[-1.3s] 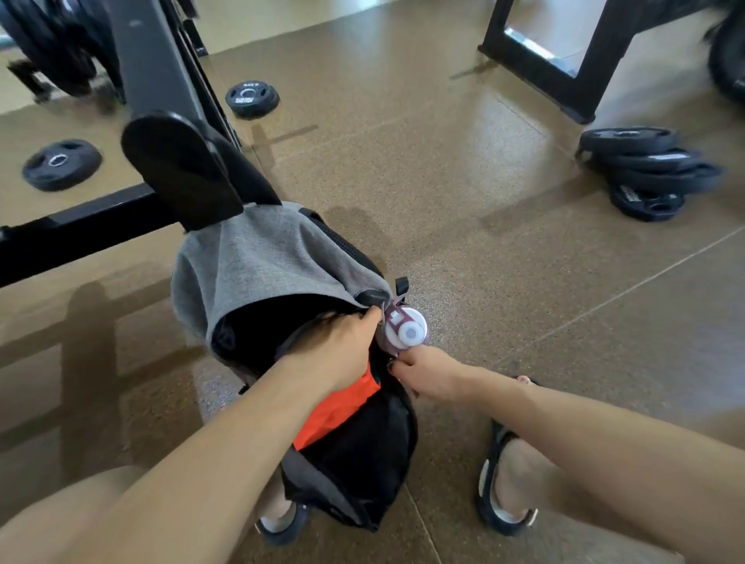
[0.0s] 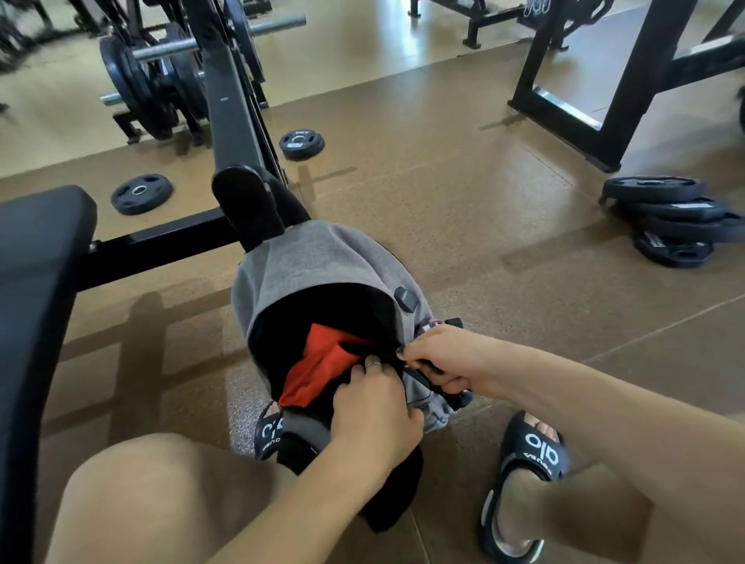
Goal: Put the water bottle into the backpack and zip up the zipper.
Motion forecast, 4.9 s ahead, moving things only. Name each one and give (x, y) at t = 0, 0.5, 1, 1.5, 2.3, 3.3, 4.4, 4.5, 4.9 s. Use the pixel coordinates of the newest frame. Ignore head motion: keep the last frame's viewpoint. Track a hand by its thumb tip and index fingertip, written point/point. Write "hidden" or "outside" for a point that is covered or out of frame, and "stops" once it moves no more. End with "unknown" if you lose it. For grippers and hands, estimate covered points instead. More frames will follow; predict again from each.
gray and black backpack: (338, 343) (339, 345) (335, 341) (327, 324) (315, 322) (299, 331) (297, 334) (294, 333) (289, 328)
left hand: (409, 399)/(383, 370) (431, 401)/(388, 382) (438, 449)/(418, 431) (372, 343)/(370, 331) (374, 339)/(364, 325) (240, 341)/(247, 362) (229, 369)/(228, 389) (222, 372)/(220, 391) (230, 407)/(227, 416)
right hand: (401, 358)/(422, 364) (409, 348)/(429, 355) (411, 347)/(428, 353) (391, 330)/(417, 342) (378, 358)/(373, 336) (363, 317)/(361, 301) (274, 309)/(279, 319) (272, 307)/(275, 317) (265, 299)/(269, 308)

